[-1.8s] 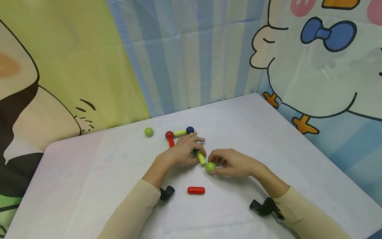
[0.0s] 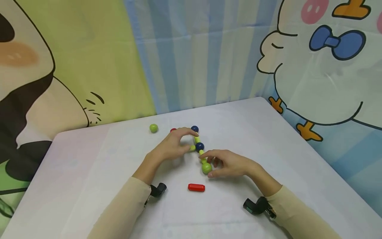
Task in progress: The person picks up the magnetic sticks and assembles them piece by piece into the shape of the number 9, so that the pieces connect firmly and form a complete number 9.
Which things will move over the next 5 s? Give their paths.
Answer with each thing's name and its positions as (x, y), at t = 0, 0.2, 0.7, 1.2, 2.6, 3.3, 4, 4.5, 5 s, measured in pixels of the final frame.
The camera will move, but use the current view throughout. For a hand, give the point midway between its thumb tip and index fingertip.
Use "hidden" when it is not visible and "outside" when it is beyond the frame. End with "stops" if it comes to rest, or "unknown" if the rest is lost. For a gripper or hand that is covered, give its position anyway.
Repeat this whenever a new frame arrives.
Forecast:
red magnetic stick: (196, 188) (196, 188) (196, 188) (196, 188) (196, 188) (195, 187) (189, 176) (188, 171) (191, 166)
left hand: (191, 142) (181, 139) (169, 135) (170, 147) (195, 189) (195, 189) (188, 178) (188, 173) (190, 169)
right hand: (203, 168) (201, 169) (200, 169) (200, 168) (201, 160) (200, 165) stops

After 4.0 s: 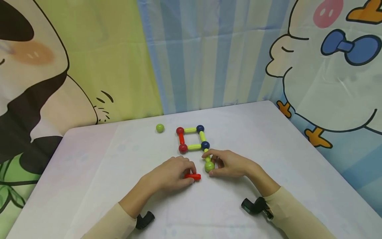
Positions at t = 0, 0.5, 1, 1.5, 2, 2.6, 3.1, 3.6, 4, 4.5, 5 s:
red magnetic stick: (193, 177) (193, 172) (196, 167) stops
green magnetic ball: (160, 128) (160, 128) (160, 128) (160, 128) (160, 128) (160, 128) (160, 128) (160, 128) (160, 128) (157, 135) (164, 143)
left hand: (192, 179) (193, 174) (195, 170) (198, 171) (188, 166) (165, 150) (153, 137) (157, 127) (159, 129) (157, 136) (164, 145)
right hand: (205, 168) (205, 167) (204, 167) (205, 168) (203, 166) (196, 170) (195, 171) (198, 173) stops

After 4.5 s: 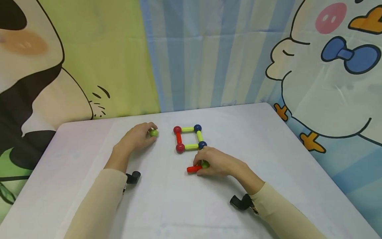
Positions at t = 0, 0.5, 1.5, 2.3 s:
green magnetic ball: (154, 133) (162, 143) (176, 167) (183, 172)
left hand: (153, 134) (161, 144) (176, 169) (183, 174)

